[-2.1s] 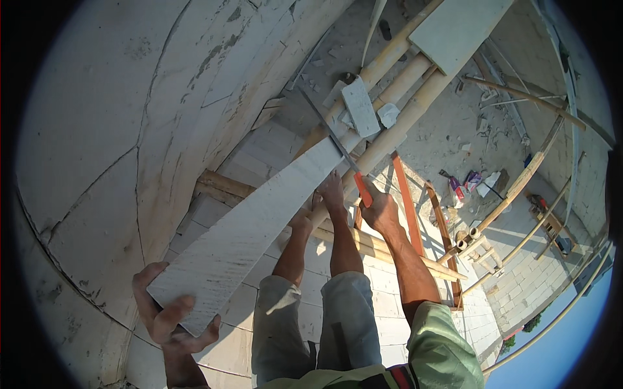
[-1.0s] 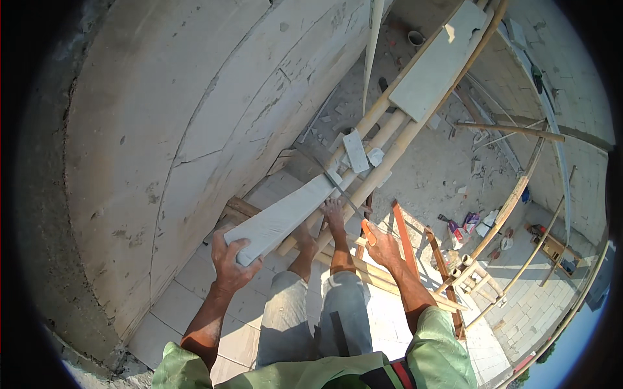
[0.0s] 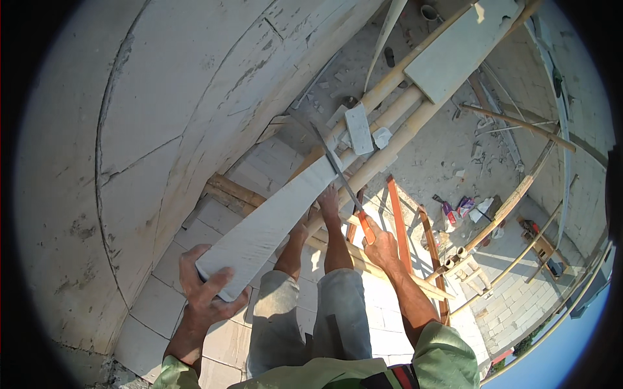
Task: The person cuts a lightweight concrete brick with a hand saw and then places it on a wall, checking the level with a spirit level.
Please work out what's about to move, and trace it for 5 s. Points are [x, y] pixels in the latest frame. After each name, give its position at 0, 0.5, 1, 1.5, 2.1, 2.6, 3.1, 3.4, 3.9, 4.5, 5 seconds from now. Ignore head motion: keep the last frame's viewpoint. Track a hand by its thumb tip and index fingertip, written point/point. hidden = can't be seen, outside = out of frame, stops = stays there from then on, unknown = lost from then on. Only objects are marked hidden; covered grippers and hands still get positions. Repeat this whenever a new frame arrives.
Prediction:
long white lightweight concrete brick: [266, 228] [260, 227] [256, 230] [255, 230] [268, 233] [255, 223] [271, 232] [278, 235] [272, 235] stops
hand saw with orange handle: [353, 196] [347, 187] [348, 187] [353, 198] [344, 174] [377, 215] [524, 310] hidden hidden hidden hidden
left hand: [239, 285]/[225, 270] [233, 287]/[229, 275] [234, 285]/[222, 273] [234, 282]/[221, 268] [241, 284]/[237, 272] [232, 266]/[214, 246] [261, 261]/[247, 225] [278, 262]/[266, 227] [278, 273]/[262, 242] [275, 271]/[255, 245] [278, 275]/[257, 248]
right hand: [368, 240]/[366, 213] [364, 232]/[364, 207] [365, 229]/[364, 205] [370, 234]/[366, 207] [359, 208]/[358, 187] [389, 267]/[400, 243] [425, 320]/[453, 278] unknown

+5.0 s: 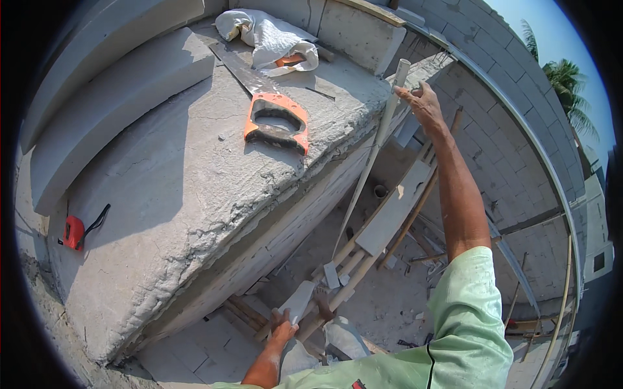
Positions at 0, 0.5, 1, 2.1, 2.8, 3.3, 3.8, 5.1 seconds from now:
long white lightweight concrete brick: [297, 301] [303, 298] [302, 297] [297, 296] [281, 322] [347, 290] [391, 196] [301, 106]
long white PVC pipe: [380, 138] [394, 133] [396, 124] [380, 159] stops
left hand: [297, 327]/[288, 311] [305, 328]/[292, 313] [304, 328]/[290, 314] [301, 313]/[286, 300] [277, 366]/[240, 344] [270, 353]/[242, 324] [257, 279]/[261, 245] [181, 189]/[210, 183]
right hand: [396, 88]/[417, 84] [402, 80]/[406, 83] [402, 78]/[403, 79] [368, 289]/[370, 292] [322, 298]/[305, 297] [414, 249]/[399, 242] [474, 116]/[463, 117] [374, 35]/[396, 49]

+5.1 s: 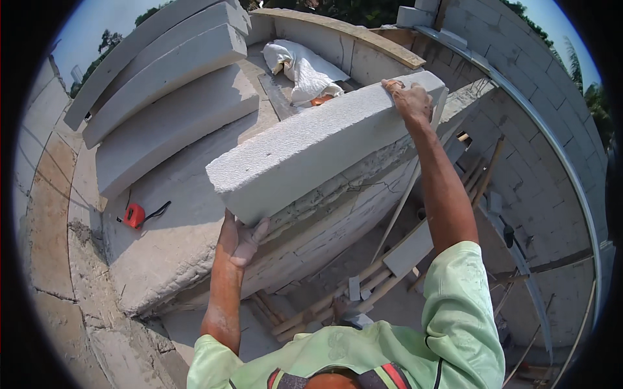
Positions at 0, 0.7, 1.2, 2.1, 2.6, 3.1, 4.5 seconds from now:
long white lightweight concrete brick: [321, 148] [337, 133] [332, 140] [326, 135] [346, 129] [326, 137] [331, 136]
long white PVC pipe: [409, 190] [409, 190] [409, 190] [409, 190] [409, 190] [428, 153] [421, 157]
left hand: [228, 200]/[250, 198] [230, 206]/[256, 211] [321, 248]/[315, 235] [196, 189]/[195, 176] [251, 216]/[230, 194] [242, 219]/[223, 200] [228, 233]/[213, 219]
right hand: [388, 82]/[414, 90] [297, 201]/[256, 139] [299, 178]/[265, 128] [294, 172]/[264, 124] [285, 187]/[261, 140] [454, 97]/[441, 97] [432, 107]/[418, 106]

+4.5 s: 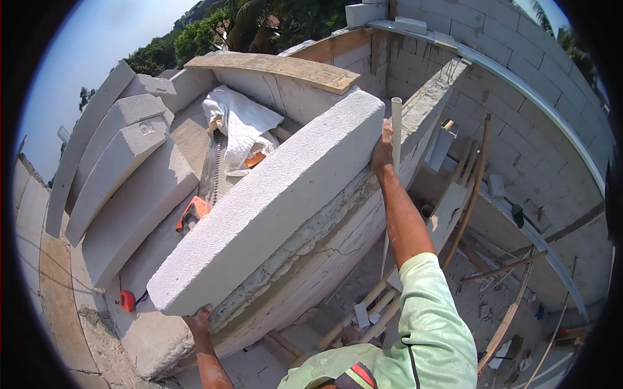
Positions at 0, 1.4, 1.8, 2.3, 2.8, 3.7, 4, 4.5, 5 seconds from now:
long white lightweight concrete brick: [273, 199] [274, 221] [271, 217] [269, 207] [265, 202] [271, 218] [266, 222] [246, 239] [239, 246]
left hand: [205, 307]/[190, 295] [225, 308]/[210, 298] [225, 307]/[208, 293] [217, 305]/[201, 293] [211, 300]/[189, 288] [219, 303]/[203, 292] [223, 301]/[211, 291] [230, 299]/[200, 279] [257, 316]/[225, 296]
right hand: [389, 124]/[373, 125] [382, 126]/[383, 121] [389, 125]/[384, 128] [394, 213]/[393, 213] [386, 269]/[390, 259] [386, 298]/[397, 286] [345, 279]/[363, 248] [247, 274]/[213, 232] [252, 271]/[215, 230]

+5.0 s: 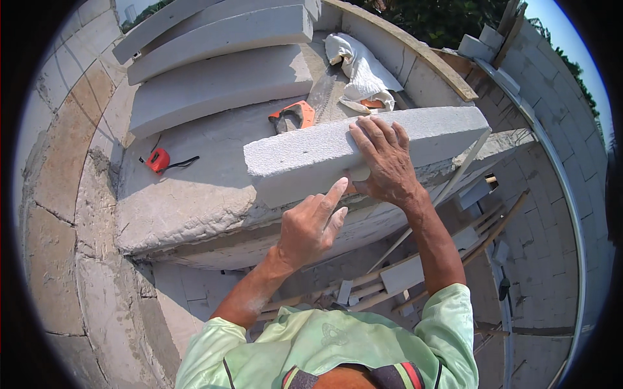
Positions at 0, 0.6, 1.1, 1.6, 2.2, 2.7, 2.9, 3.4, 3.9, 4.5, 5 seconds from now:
long white lightweight concrete brick: [360, 153] [357, 154] [366, 155] [353, 160] [362, 151] [377, 148] [382, 147] [365, 146] [330, 125] [479, 115] [455, 176]
left hand: [343, 219]/[340, 182] [320, 222]/[323, 210] [277, 263]/[277, 248] [280, 182]/[240, 133] [278, 174]/[247, 134] [276, 187]/[230, 158] [340, 235]/[305, 212] [372, 172]/[378, 176] [383, 175]/[373, 155] [428, 226]/[402, 162] [395, 185]/[403, 139]
right hand: [348, 181]/[354, 127] [353, 180]/[352, 131] [350, 180]/[350, 131] [345, 170]/[348, 127] [352, 175]/[361, 124] [364, 172]/[342, 117] [366, 173]/[344, 120] [374, 165]/[351, 116] [397, 170]/[387, 89] [529, 112]/[518, 99] [525, 186]/[509, 171]

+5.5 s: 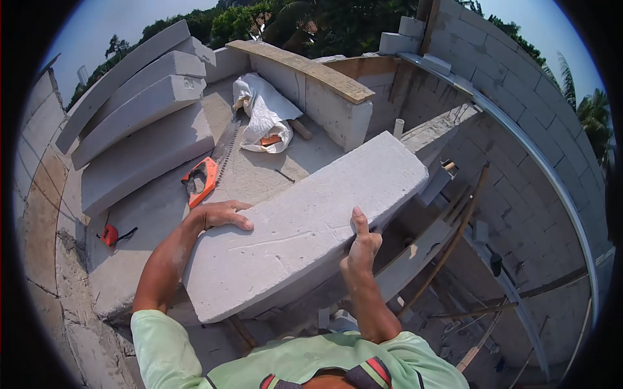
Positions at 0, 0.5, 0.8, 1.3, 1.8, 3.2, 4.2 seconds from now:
long white lightweight concrete brick: [311, 229] [297, 226] [293, 230] [266, 214] [274, 181] [277, 189] [231, 109]
long white PVC pipe: [398, 129] [398, 129] [398, 129] [398, 129] [380, 193] [373, 235] [373, 235]
left hand: [250, 229]/[255, 215] [238, 210]/[235, 183] [223, 337]/[200, 281] [214, 271]/[162, 240] [180, 231]/[151, 201] [180, 261]/[175, 255] [161, 231]/[152, 210]
right hand: [358, 211]/[352, 216] [356, 185]/[355, 191] [359, 175]/[359, 181] [347, 154]/[347, 158] [385, 140]/[397, 144] [397, 136]/[380, 133] [360, 322]/[359, 321]

